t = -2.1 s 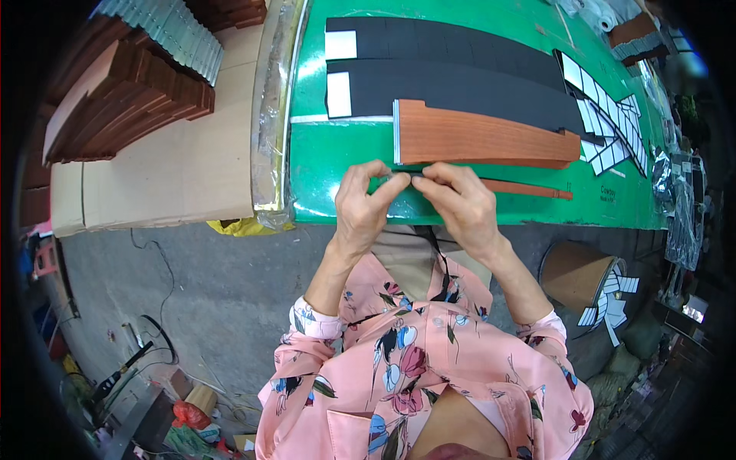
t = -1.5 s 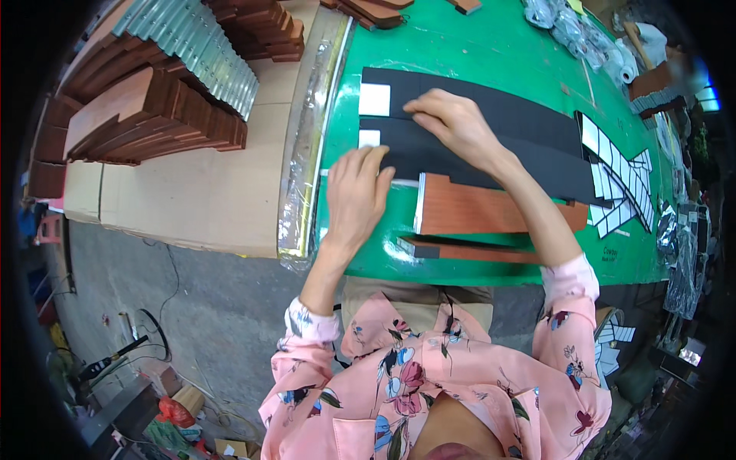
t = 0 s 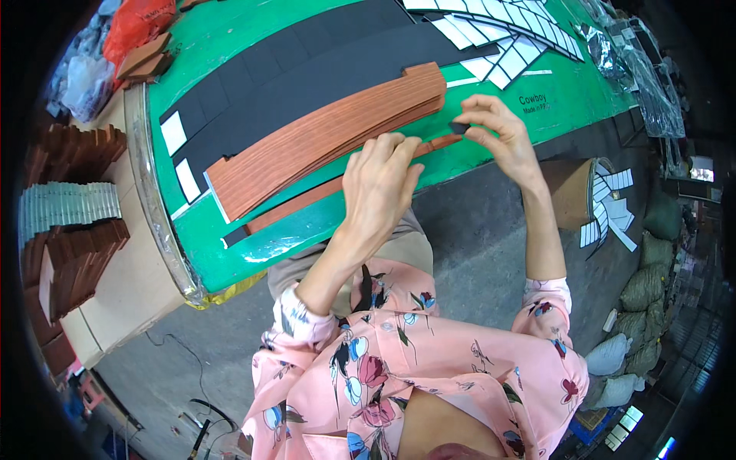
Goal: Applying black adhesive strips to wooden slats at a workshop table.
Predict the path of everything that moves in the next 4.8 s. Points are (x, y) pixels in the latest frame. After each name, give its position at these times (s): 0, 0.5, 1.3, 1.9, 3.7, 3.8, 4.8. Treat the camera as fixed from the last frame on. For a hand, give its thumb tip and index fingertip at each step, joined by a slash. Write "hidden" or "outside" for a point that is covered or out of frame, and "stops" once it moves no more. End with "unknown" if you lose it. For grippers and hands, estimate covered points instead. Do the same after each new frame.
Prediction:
wooden slat: (336, 185) (342, 181) (342, 181) (347, 178) (325, 121) (323, 119) (277, 144)
wooden slat: (47, 282) (47, 282) (47, 282) (47, 282) (47, 282) (47, 282) (44, 306)
black adhesive pad: (459, 128) (440, 143) (434, 144) (444, 142) hidden hidden hidden
left hand: (417, 170)/(415, 144) (431, 157)/(425, 142) (428, 157)/(422, 141) (434, 155)/(431, 140) (225, 197)/(210, 187) (222, 191)/(210, 182) (172, 272)/(170, 264)
right hand: (466, 130)/(459, 117) (452, 148)/(448, 133) unknown

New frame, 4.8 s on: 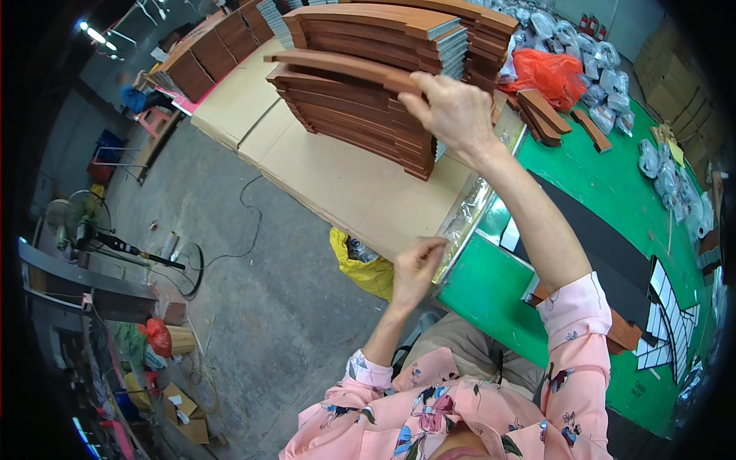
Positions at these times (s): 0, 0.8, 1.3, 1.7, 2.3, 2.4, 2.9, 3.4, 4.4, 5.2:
wooden slat: (351, 69) (557, 325) (572, 340) (564, 337) (564, 337) (564, 337) (564, 337) (576, 343) (574, 344) (563, 344)
black adhesive pad: hidden hidden hidden hidden (537, 195) (559, 203) (547, 320) (530, 310) (531, 312) (536, 311)
left hand: (443, 251)/(446, 244) (493, 292)/(479, 243) (513, 318)/(520, 298) (511, 257)/(513, 237) (516, 256)/(521, 238) (514, 254)/(519, 237) (515, 314)/(521, 297) (520, 315)/(523, 299) (518, 315)/(523, 299) (512, 279)/(524, 259)
right hand: (408, 95)/(427, 85) (592, 387)/(588, 372) (629, 347)/(629, 342) (529, 220)/(531, 214) (542, 197)/(539, 200) (561, 197)/(555, 201) (546, 326)/(550, 311) (530, 321)/(538, 307) (531, 323)/(541, 309) (571, 285)/(569, 268)

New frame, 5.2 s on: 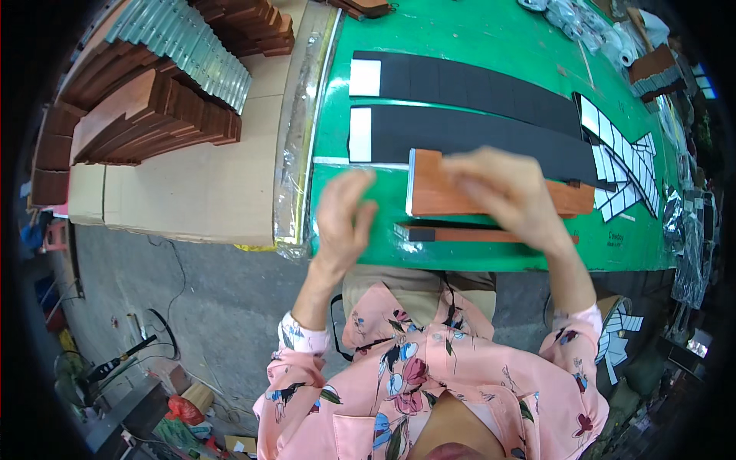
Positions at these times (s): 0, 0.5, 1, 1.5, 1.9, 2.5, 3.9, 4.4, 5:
wooden slat: (489, 235) (489, 235) (489, 235) (489, 235) (477, 225) (486, 230) (465, 227) stops
black adhesive pad: (367, 55) (363, 59) (437, 32) (625, 226) (600, 245) (590, 265) (573, 245) stops
sheet of black adhesive pads: (471, 85) (471, 75) (468, 89) (493, 94) stops
left hand: (380, 201)/(378, 174) (396, 115)/(392, 96) (388, 116)/(386, 99) (480, 231)/(498, 219) (548, 246)/(558, 231) (556, 252)/(566, 237) (546, 245)/(549, 234) stops
right hand: (455, 185)/(440, 164) (374, 67)/(376, 58) (440, 25)/(432, 37) (612, 222)/(601, 206) (590, 241)/(581, 232) (580, 259)/(570, 250) (559, 246)/(565, 236) unknown

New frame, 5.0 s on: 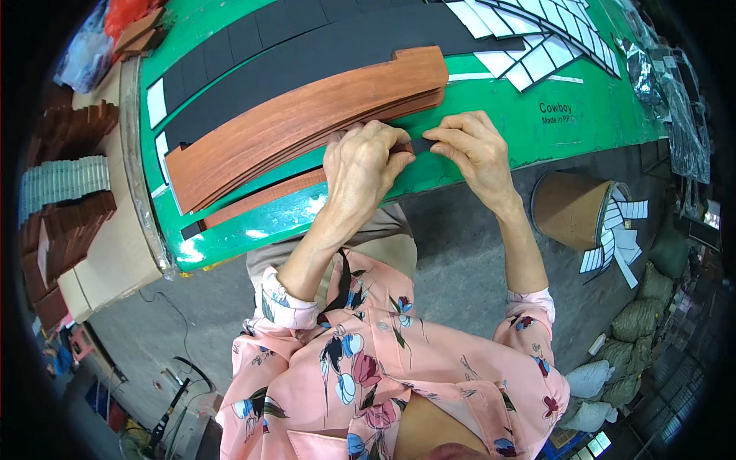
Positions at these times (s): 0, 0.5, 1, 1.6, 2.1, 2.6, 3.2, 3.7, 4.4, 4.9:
black adhesive pad: (421, 145) (419, 146) (434, 141) (433, 142) (431, 141) (426, 141) (429, 141) (446, 138) (437, 141) (429, 139)
left hand: (407, 158)/(401, 140) (407, 159)/(407, 140) (413, 156)/(415, 142) (410, 157)/(415, 145) (410, 154)/(412, 143) (406, 154)/(407, 136) (406, 155)/(410, 128) (395, 145)/(408, 123) (395, 146)/(401, 134) (396, 147)/(400, 140)
right hand: (434, 151)/(431, 134) (434, 151)/(431, 134) (445, 148)/(445, 131) (449, 146)/(452, 132) (446, 143)/(448, 130) (448, 143)/(452, 129) (449, 142)/(454, 129) (463, 134)/(463, 129) (454, 144)/(452, 129) (445, 144)/(443, 129)

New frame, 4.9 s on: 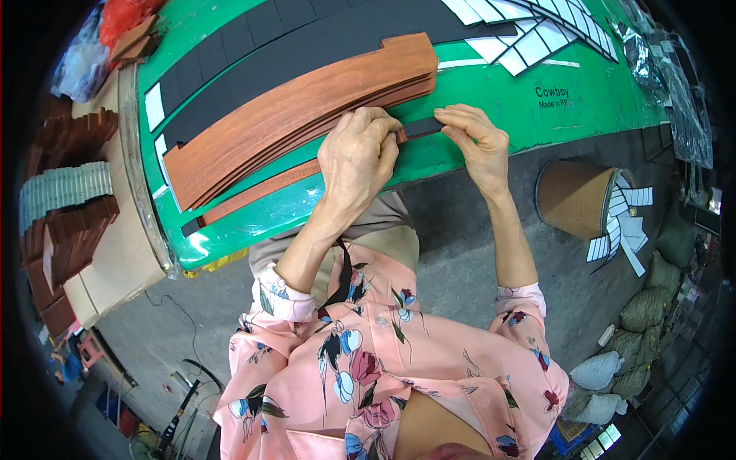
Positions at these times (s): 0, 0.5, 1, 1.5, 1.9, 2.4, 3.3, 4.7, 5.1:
wooden slat: (306, 169) (306, 169) (307, 169) (307, 170) (308, 168) (297, 175) (284, 117) hidden hidden
stack of wooden slats: (300, 128) (300, 128) (300, 128) (300, 128) (300, 128) (300, 128) (300, 128) (324, 169) (302, 149)
left hand: (390, 135)/(394, 129) (390, 136)/(394, 129) (401, 145)/(400, 130) (402, 144)/(399, 129) (394, 152)/(419, 130) (403, 151)/(419, 132) (180, 202)/(167, 188) (244, 253)/(188, 176) (238, 239)/(167, 180)
right hand: (439, 130)/(436, 116) (439, 131)/(436, 118) (437, 133)/(435, 118) (437, 134)/(435, 120) (453, 126)/(441, 116) (440, 111)/(426, 100) (462, 50)/(475, 30) (465, 164)/(457, 84) (433, 157)/(432, 68)

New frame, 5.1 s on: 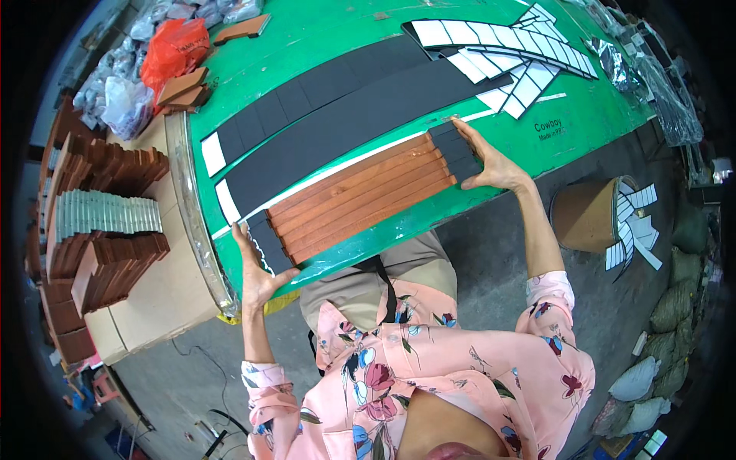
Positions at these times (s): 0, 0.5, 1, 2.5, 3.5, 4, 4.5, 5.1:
stack of wooden slats: (360, 195) (361, 196) (351, 199) (359, 202) (363, 204) (368, 206) (383, 251) (387, 259)
left hand: (302, 276)/(231, 222) (245, 270)/(244, 221) (244, 271)/(250, 221) (314, 260)/(283, 194) (338, 257)/(360, 233) (261, 254)/(267, 244) (277, 287)/(276, 272) (278, 298)/(273, 280)
right hand: (464, 195)/(454, 123) (492, 134)/(455, 114) (417, 145)/(420, 106) (414, 225)/(384, 148) (411, 231)/(402, 196) (476, 134)/(466, 145) (497, 188)/(480, 194) (507, 203)/(483, 201)

